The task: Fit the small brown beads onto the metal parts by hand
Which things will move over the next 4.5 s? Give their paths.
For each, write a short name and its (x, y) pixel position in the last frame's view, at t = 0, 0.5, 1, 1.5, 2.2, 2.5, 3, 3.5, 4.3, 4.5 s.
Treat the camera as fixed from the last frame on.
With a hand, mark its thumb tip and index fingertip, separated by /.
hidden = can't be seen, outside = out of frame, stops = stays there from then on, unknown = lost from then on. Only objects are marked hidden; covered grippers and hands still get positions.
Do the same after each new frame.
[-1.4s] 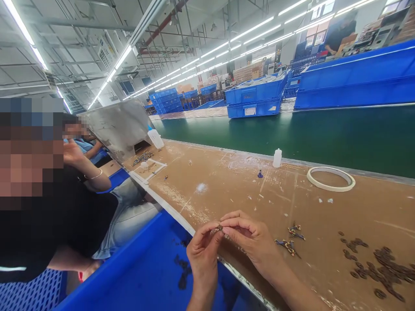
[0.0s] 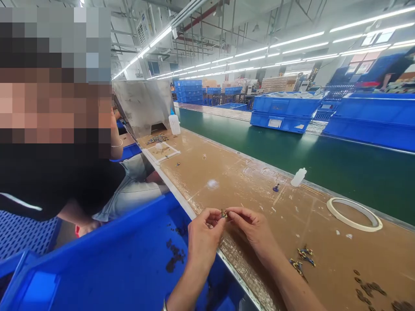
small gold and dark metal part: (224, 213) (224, 216) (226, 217) (225, 219) (229, 222) (229, 222) (229, 223) (267, 267) hidden outside
left hand: (225, 216)/(225, 216) (219, 218)/(226, 216) (217, 223)/(230, 216) (219, 223)/(230, 220) (222, 225)/(234, 221) (223, 227)/(234, 224) (225, 224)/(221, 223) (255, 273)/(265, 281) unknown
right hand: (228, 212)/(224, 212) (226, 217)/(224, 218) (228, 216)/(225, 218) (228, 220)/(226, 225) (230, 221)/(228, 225) (229, 222)/(227, 226) (235, 220)/(230, 221) (267, 264)/(260, 265) unknown

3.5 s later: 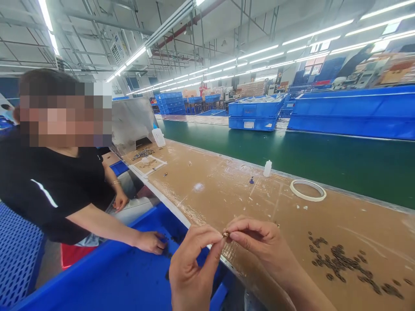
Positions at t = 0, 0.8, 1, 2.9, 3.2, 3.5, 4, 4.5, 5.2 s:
small gold and dark metal part: (226, 234) outside (339, 237) (370, 210) stops
small gold and dark metal part: hidden hidden hidden (323, 224) (364, 269) (357, 277) (325, 266) (340, 267) hidden

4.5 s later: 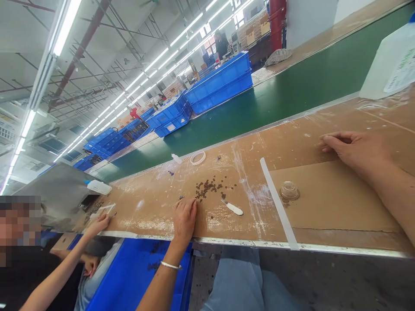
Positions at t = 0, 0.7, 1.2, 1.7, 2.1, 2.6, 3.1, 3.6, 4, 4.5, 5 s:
small gold and dark metal part: (196, 200) (221, 213) (277, 184) (295, 179) (290, 180) (243, 194) (211, 216) (212, 215) stops
left hand: (196, 203)/(198, 201) (223, 218)/(216, 215) (273, 186)/(274, 187) (290, 175)/(291, 179) (288, 176)/(288, 181) (242, 195)/(240, 195) (211, 215)/(208, 218) (213, 215)/(210, 217) (214, 214)/(211, 217) (214, 214)/(211, 217) (214, 213)/(214, 219)
right hand: (325, 140)/(320, 141) (325, 138)/(318, 142) (325, 134)/(317, 139) (322, 130)/(320, 136) (324, 130)/(321, 136) (326, 133)/(318, 139) stops

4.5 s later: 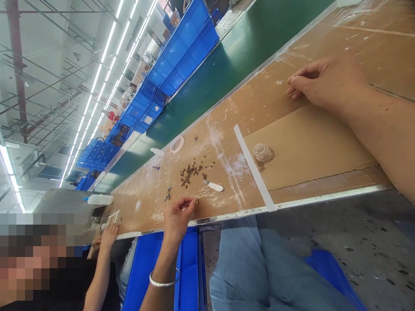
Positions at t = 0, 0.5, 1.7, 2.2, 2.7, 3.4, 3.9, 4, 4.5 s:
small gold and dark metal part: (196, 201) (197, 199) (180, 225) (197, 250) (200, 258) (191, 247) (192, 248) (194, 249) (197, 252)
left hand: (196, 200)/(195, 202) (196, 199)/(198, 203) (179, 233)/(178, 227) (182, 263)/(179, 269) (173, 278)/(174, 287) (174, 254)/(180, 252) (184, 252)/(183, 247) (185, 254)/(183, 248) (184, 261)/(183, 265)

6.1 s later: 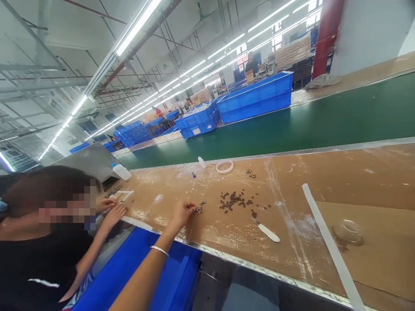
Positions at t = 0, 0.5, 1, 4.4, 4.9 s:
small gold and dark metal part: (199, 209) (199, 208) (254, 212) (214, 217) (225, 228)
left hand: (197, 205)/(195, 206) (198, 209)/(200, 209) (255, 215)/(252, 210) (211, 217)/(215, 218) (223, 228)/(225, 228)

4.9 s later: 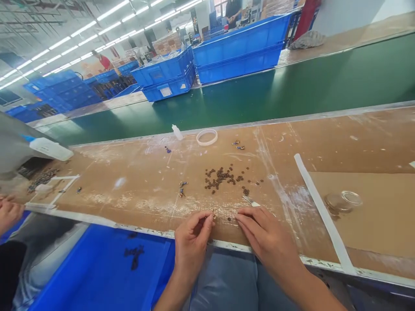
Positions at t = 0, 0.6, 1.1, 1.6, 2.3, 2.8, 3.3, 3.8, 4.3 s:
small gold and dark metal part: (214, 216) (219, 220) (229, 216) (233, 215) (232, 215) (233, 213) (238, 228) (248, 243) (230, 171)
small brown bead: (229, 219) (228, 218) (231, 217) (234, 217) (233, 216) (236, 222) (240, 230) (251, 245) (231, 172)
left hand: (211, 217)/(214, 216) (217, 220)/(220, 220) (225, 218)/(231, 219) (230, 217)/(234, 218) (230, 215)/(232, 217) (231, 211)/(230, 217) (231, 235)/(234, 228) (233, 246)/(242, 247) (227, 171)/(227, 174)
right hand: (242, 220)/(233, 217) (237, 226)/(229, 225) (255, 233)/(244, 227) (255, 234)/(247, 226) (256, 233)/(248, 225) (255, 233)/(248, 227) (262, 234)/(253, 232) (263, 246)/(250, 246) (277, 229)/(265, 221)

